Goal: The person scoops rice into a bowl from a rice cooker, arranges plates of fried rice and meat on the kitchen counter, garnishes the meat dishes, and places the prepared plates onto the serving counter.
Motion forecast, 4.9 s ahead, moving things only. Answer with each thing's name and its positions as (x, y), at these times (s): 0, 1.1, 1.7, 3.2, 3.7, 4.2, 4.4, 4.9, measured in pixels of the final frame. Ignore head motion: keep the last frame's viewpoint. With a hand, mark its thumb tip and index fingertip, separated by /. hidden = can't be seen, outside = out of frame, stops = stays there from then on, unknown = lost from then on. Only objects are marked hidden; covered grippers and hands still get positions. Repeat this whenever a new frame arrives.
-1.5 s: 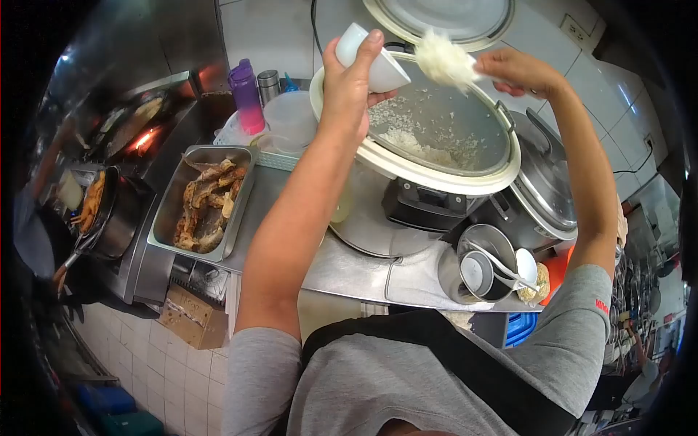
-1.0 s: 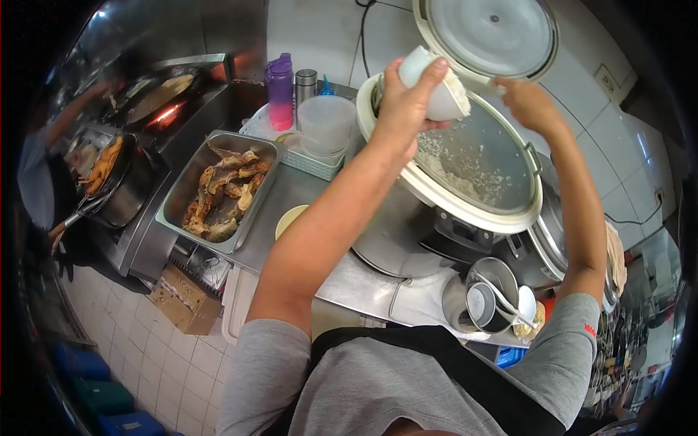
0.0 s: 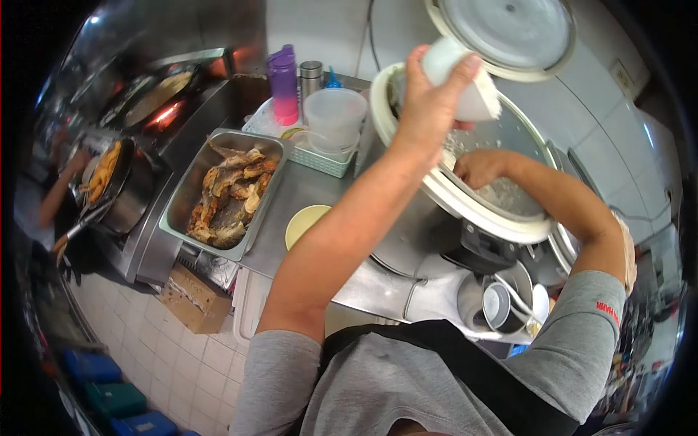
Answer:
small white rice bowl: (464, 81) (481, 100) (473, 97) (473, 89) (469, 82) (454, 80) (473, 83) (479, 92)
white rice paddle: hidden (513, 113) (503, 82) hidden (512, 161) (483, 73) (531, 59) (515, 86)
left hand: (475, 61)/(435, 51) (477, 61)/(462, 68) (448, 42)/(482, 71) (467, 56)/(456, 55) (456, 51)/(443, 48) (460, 55)/(420, 49) (461, 55)/(446, 50) (468, 59)/(466, 56)
right hand: (458, 192)/(458, 187) (526, 126)/(514, 88) (526, 127)/(519, 98) (448, 206)/(439, 196) (518, 157)/(523, 172) (493, 129)/(492, 85) (554, 113)/(546, 69) (536, 125)/(526, 87)

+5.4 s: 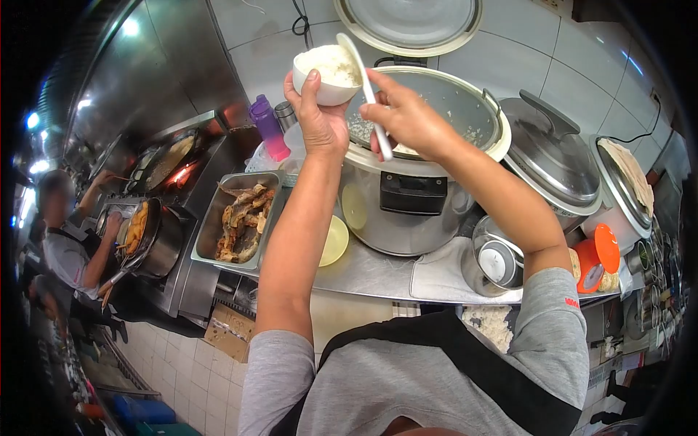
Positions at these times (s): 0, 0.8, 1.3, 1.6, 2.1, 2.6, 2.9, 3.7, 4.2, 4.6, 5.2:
small white rice bowl: (327, 76) (338, 78) (338, 77) (338, 78) (339, 76) (353, 85) (358, 83) (355, 97) (358, 102) (265, 178) (296, 314)
white rice paddle: (364, 87) (374, 71) (402, 53) (380, 40) (423, 69) (361, 56) (387, 65) outside outside (503, 52) (519, 242)
round rice cooker lid: (409, 13) (409, 13) (409, 13) (409, 13) (409, 13) (409, 13) (409, 13) (409, 13) outside (409, 29) (417, 116)
left hand: (313, 74)/(299, 68) (299, 73)/(328, 59) (298, 72)/(329, 59) (289, 72)/(329, 63) (294, 68)/(332, 63) (307, 63)/(346, 60) (311, 63)/(348, 59) (308, 66)/(346, 61) (309, 68)/(344, 63) (248, 171)/(284, 129) (274, 302)/(311, 299)
right hand: (362, 110)/(363, 79) (392, 110)/(382, 74) (410, 84)/(406, 58) (418, 77)/(396, 43) (472, 89)/(437, 75) (407, 69)/(377, 56) (441, 77)/(414, 57) outside outside (504, 31)/(495, 4) (533, 260)/(539, 250)

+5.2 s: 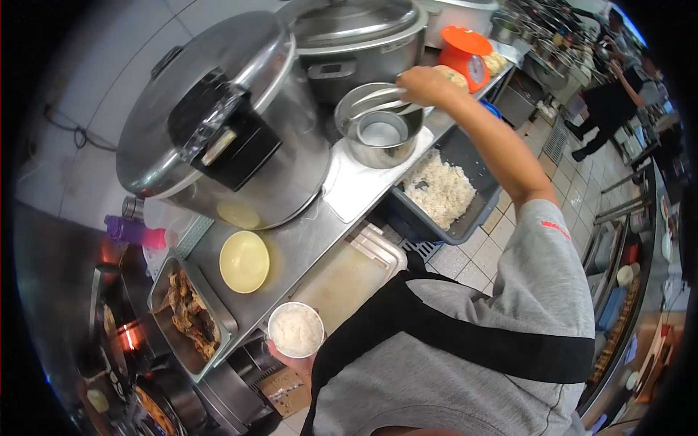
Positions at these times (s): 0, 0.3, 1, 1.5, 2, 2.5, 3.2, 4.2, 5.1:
small white rice bowl: (296, 330) (328, 302) (557, 252) (605, 256) (624, 338) (640, 358) stops
white rice paddle: (380, 98) (410, 116) hidden hidden hidden hidden hidden hidden hidden
left hand: (262, 344)/(281, 311) (317, 310)/(346, 280) (601, 238)/(600, 247) (649, 228)/(644, 241) (652, 239)/(649, 242) (674, 236)/(673, 238) unknown
right hand: (407, 99)/(404, 87) (440, 147)/(431, 132) (620, 272)/(615, 257) (650, 262)/(648, 256) (654, 318)/(653, 322) (656, 322)/(655, 326) (660, 302)/(661, 304) (658, 302)/(660, 305) (654, 320)/(655, 323)

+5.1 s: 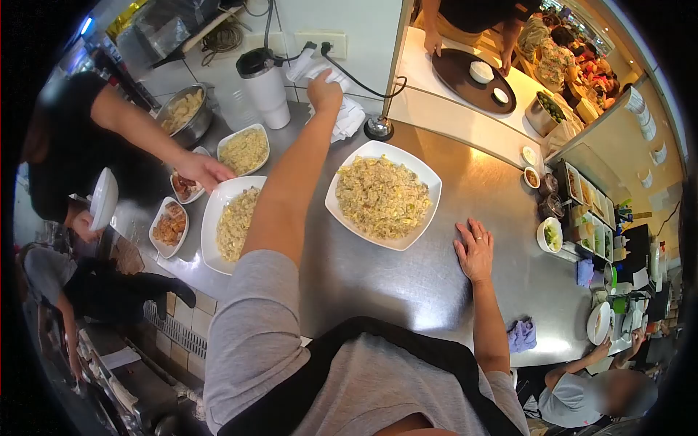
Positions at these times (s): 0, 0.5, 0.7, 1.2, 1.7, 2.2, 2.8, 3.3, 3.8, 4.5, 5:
paper order ticket: (313, 69) (329, 115) stops
large white plate of fried rice: (383, 196) (383, 196) (383, 196) (383, 196) (389, 210) (403, 301) (404, 266) (463, 184) stops
large white plate of fried rice: (233, 223) (233, 223) (233, 223) (233, 223) (233, 223) (233, 223) (233, 223) (233, 223) (295, 246) (361, 284) (358, 243)
purple cloth: (522, 335) (522, 335) (522, 335) (522, 335) (498, 313) (434, 266) (459, 309) (431, 301) (371, 272) (404, 253) (397, 302)
left hand: (333, 84)/(330, 71) (315, 135)/(302, 115) (216, 222)/(207, 209) (320, 286)/(317, 268) (372, 251)/(361, 228) (381, 288)/(384, 271) (356, 291)/(344, 278) (272, 267)/(255, 251) (248, 272)/(239, 257) (322, 258)/(324, 247) (365, 322)/(365, 306)
right hand: (458, 243)/(462, 226) (460, 241)/(461, 226) (458, 233)/(462, 222) (492, 292)/(499, 282) (498, 312)/(510, 298) (421, 255)/(406, 256) (467, 288)/(447, 281) (443, 294)/(426, 286) (379, 261)/(373, 245) (384, 240)/(376, 241) (413, 283)/(393, 275)

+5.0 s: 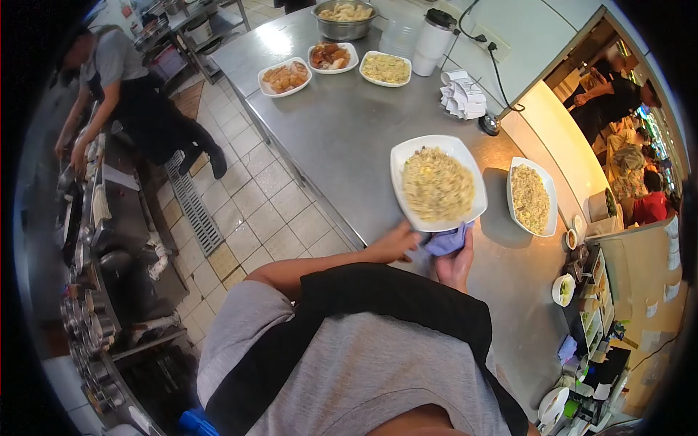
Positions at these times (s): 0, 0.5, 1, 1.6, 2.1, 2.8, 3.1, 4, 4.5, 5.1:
large white plate of fried rice: (438, 183) (461, 147) stops
purple cloth: (447, 241) (442, 246) (465, 202) (434, 202) (493, 312) (428, 218) (426, 197) (446, 236) (446, 303) (525, 337)
small white dish of sliced pork: (285, 77) (285, 77) (291, 96) (443, 250) (484, 256) (505, 265) stops
small white dish of roast chicken: (332, 58) (332, 58) (332, 58) (332, 58) (332, 58) (333, 57) (334, 59) (409, 205) (467, 258) (449, 258)
left hand: (421, 235)/(423, 226) (281, 101)/(270, 101) (276, 117)/(275, 109) (406, 247)/(421, 226) (462, 254)/(473, 236) (317, 67)/(317, 69) (321, 71)/(324, 73) (379, 228)/(385, 209) (430, 274)/(440, 252) (418, 269)/(425, 253)
right hand: (471, 230)/(457, 216) (453, 241)/(453, 228) (477, 193)/(475, 187) (461, 222)/(444, 205) (512, 310)/(503, 294) (413, 236)/(423, 213) (420, 206)/(432, 186) (456, 225)/(457, 214) (462, 266)/(449, 253) (517, 341)/(530, 334)

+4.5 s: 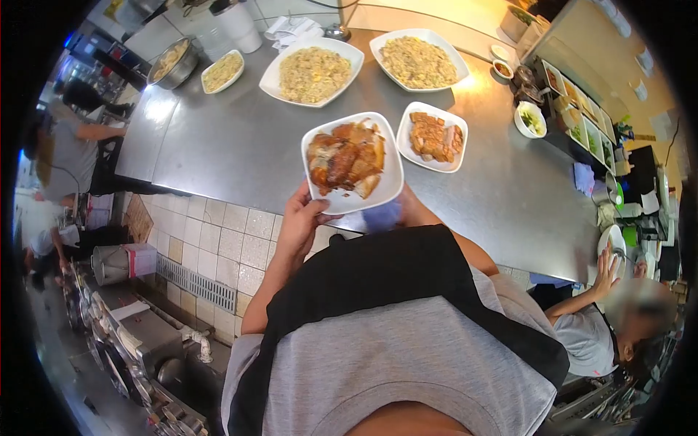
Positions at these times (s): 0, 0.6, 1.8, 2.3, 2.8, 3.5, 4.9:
purple cloth: (382, 216) (519, 193) stops
small white dish of roast chicken: (351, 162) (354, 173) (361, 160) (362, 154) (363, 153) (362, 151) (481, 213)
white serving spoon: hidden hidden hidden (640, 189) (505, 78) (474, 68) (483, 86)
left hand: (326, 203)/(327, 177) (333, 204)/(334, 185) (354, 192)/(345, 186) (345, 183)/(340, 175) (342, 180)/(340, 174) (341, 178)/(340, 174) (452, 228)/(450, 214)
right hand: (366, 172)/(348, 169) (511, 202)/(522, 187) (627, 196)/(627, 198) (633, 219)/(636, 213) (527, 101)/(523, 93) (493, 61)/(489, 57) (610, 169)/(612, 166)

